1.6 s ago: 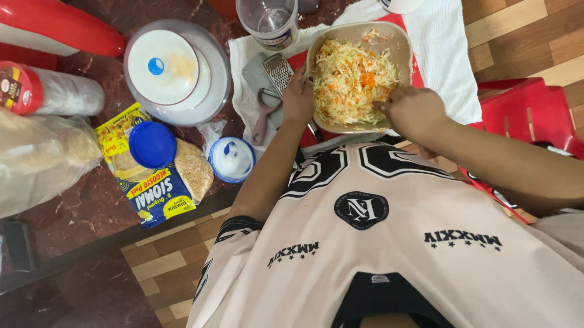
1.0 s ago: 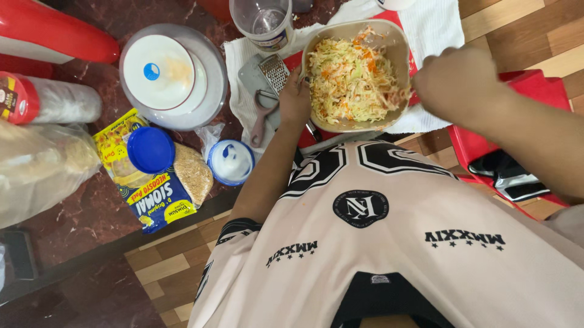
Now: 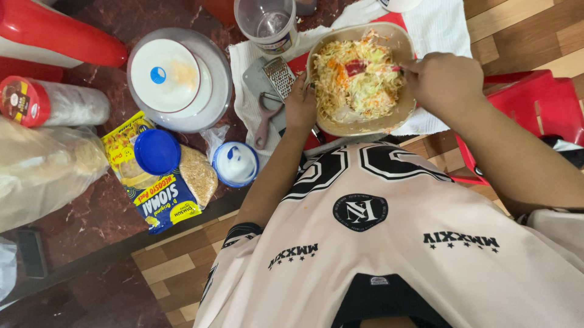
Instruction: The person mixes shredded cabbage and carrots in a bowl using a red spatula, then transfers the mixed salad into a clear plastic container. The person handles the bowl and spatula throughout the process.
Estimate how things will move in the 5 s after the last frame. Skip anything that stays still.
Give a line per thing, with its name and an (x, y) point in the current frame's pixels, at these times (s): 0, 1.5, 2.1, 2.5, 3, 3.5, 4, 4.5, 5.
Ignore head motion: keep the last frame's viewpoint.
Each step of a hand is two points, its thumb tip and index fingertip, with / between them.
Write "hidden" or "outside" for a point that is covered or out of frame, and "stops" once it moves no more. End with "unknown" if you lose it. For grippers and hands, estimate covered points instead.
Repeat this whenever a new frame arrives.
red spatula: (376, 68) (354, 86) (399, 81) (382, 59) (395, 77) (407, 92) (386, 100) (368, 107) (364, 81)
left hand: (311, 88)/(308, 69) (313, 80)/(311, 64) (314, 80)/(312, 64) (313, 81)/(311, 65) (315, 81)/(312, 67) (308, 91)/(304, 75) (305, 93)/(303, 79) stops
right hand: (409, 72)/(406, 66) (378, 76)/(373, 69) (417, 85)/(409, 83) (411, 43)/(408, 34) (377, 36)/(375, 30) (432, 103)/(433, 93) (381, 122)/(389, 119) (381, 105)/(378, 112) (397, 77)/(393, 86)

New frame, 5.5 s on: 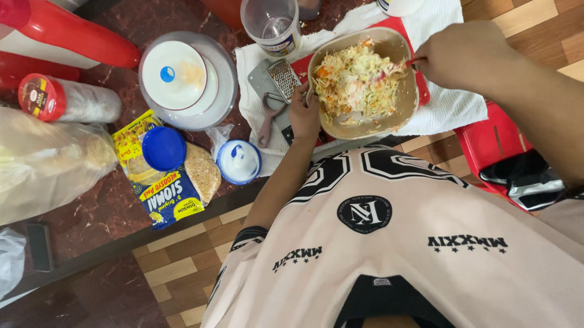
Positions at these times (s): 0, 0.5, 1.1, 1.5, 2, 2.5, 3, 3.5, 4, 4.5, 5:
red spatula: (398, 68) (378, 91) (372, 104) (402, 91) (397, 82) (392, 74) (382, 70) (372, 66) (361, 62) (386, 57) (396, 71)
left hand: (315, 96)/(310, 82) (315, 93)/(312, 81) (315, 93)/(312, 79) (317, 92)/(314, 79) (317, 92)/(315, 79) (318, 92)/(315, 81) (315, 93)/(312, 81) (313, 84)/(311, 70) (313, 84)/(313, 71) stops
right hand: (427, 63)/(426, 64) (408, 96)/(388, 91) (395, 100)/(402, 98) (443, 83)/(444, 81) (402, 123)/(402, 117) (407, 81)/(404, 75) (413, 84)/(414, 82) (348, 92)/(349, 91) (397, 65)/(394, 55) (413, 55)/(416, 52) (352, 82)/(354, 80)

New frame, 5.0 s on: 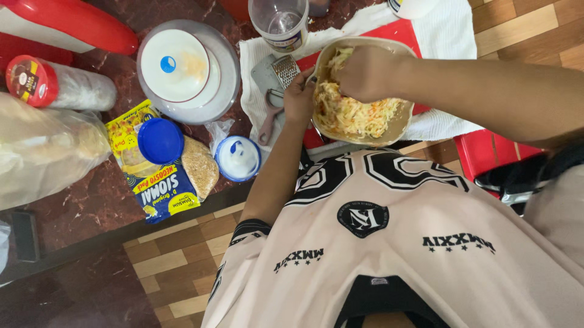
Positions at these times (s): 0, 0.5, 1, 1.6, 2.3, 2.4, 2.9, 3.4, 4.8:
red spatula: (399, 76) (408, 90) (379, 100) hidden hidden hidden hidden hidden (353, 84)
left hand: (313, 80)/(315, 68) (314, 82)/(315, 69) (314, 80)/(315, 67) (314, 79)/(314, 66) (309, 82)/(318, 66) (308, 82)/(318, 65) (314, 80)/(318, 64) (305, 87)/(306, 72) (303, 91)/(305, 78)
right hand: (354, 84)/(356, 83) (435, 82)/(446, 71) (401, 97)/(390, 98) (357, 96)/(356, 90) (338, 60)/(344, 56) (338, 81)/(343, 77) (359, 40)/(366, 35) (414, 107)/(422, 108) (378, 97)/(373, 90)

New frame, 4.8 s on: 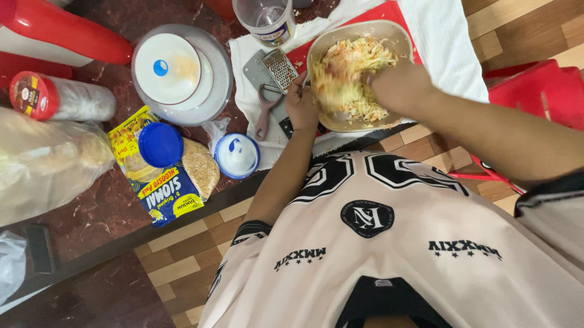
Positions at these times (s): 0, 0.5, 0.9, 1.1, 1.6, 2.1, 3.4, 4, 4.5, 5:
red spatula: (356, 74) (383, 40) (358, 94) (390, 105) (377, 56) (377, 48) (362, 64) (398, 97) (389, 75) (375, 51)
left hand: (306, 86)/(307, 73) (308, 85)/(309, 73) (306, 85)/(306, 71) (306, 87)/(306, 72) (304, 86)/(303, 72) (299, 83)/(298, 69) (300, 90)/(297, 70) (301, 87)/(296, 67) stops
right hand: (383, 85)/(377, 78) (403, 44)/(417, 44) (395, 90)/(388, 91) (425, 106)/(420, 105) (410, 51)/(411, 47) (400, 62)/(392, 43) (391, 58)/(402, 67) (437, 97)/(434, 92) (410, 80)/(407, 76) (403, 76)/(402, 72)

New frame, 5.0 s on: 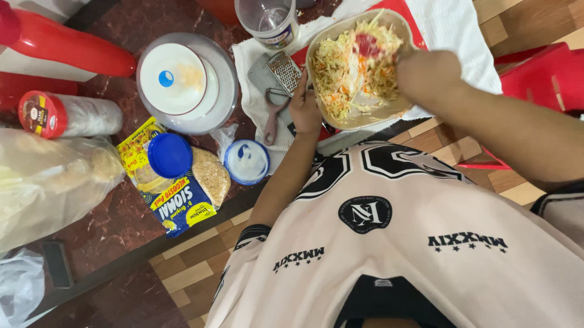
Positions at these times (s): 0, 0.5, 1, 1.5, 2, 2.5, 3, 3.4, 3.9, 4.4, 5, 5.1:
beige bowl of shredded cabbage and carrots: (362, 69) (360, 70) (360, 66) (364, 68) (359, 70) (362, 69) (373, 62) (397, 56) (400, 55) (408, 57) (417, 62) (420, 57)
red spatula: (381, 51) (364, 61) (346, 68) (341, 72) (382, 79) (387, 87) (397, 7) (362, 36) (438, 46) (376, 40) (386, 38) (379, 28)
left hand: (312, 91)/(306, 70) (313, 90)/(306, 69) (312, 89)/(306, 68) (310, 86)/(306, 66) (308, 88)/(305, 68) (308, 88)/(306, 68) (309, 76)/(303, 60) (339, 82)/(338, 69) (340, 62)/(340, 60) (379, 111)/(368, 103) (364, 98)/(357, 82) (375, 104)/(359, 86)
right hand: (411, 75)/(411, 71) (401, 81)/(404, 79) (375, 90)/(377, 82) (366, 89)/(370, 80) (405, 96)/(409, 96) (410, 104)/(413, 90) (440, 8)/(446, 5) (377, 24)/(379, 22) (454, 22)/(449, 20) (395, 19)/(396, 17) (412, 4)/(406, 12) (394, 14)/(391, 15)

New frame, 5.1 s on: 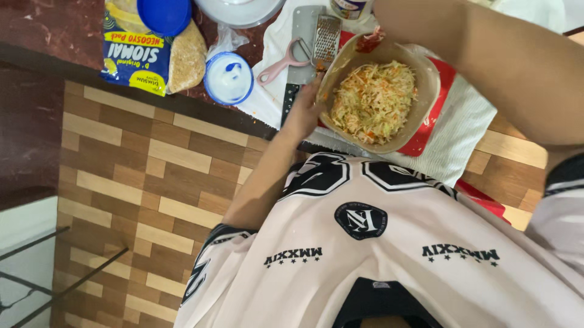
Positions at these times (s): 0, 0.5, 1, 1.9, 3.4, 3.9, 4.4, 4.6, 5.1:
beige bowl of shredded cabbage and carrots: (379, 93) (379, 86) (380, 88) (378, 83) (378, 81) (379, 80) (376, 80) (379, 84) (397, 87)
red spatula: (372, 38) (361, 106) (409, 125) (389, 83) (400, 91) (425, 107) (426, 92) (411, 101) (462, 99)
left hand: (321, 99)/(322, 74) (321, 94)/(328, 64) (327, 88)/(326, 62) (319, 92)/(319, 61) (320, 89)/(319, 65) (320, 88)/(319, 64) (321, 89)/(319, 66) (320, 90)/(321, 65) (334, 89)/(332, 64)
right hand: (390, 38)/(388, 38) (392, 87)/(388, 89) (425, 131)/(425, 128) (400, 87)/(401, 89) (426, 114)/(430, 111) (457, 125)/(462, 116) (473, 110)/(473, 111) (446, 111)/(439, 121) (502, 130)/(493, 135)

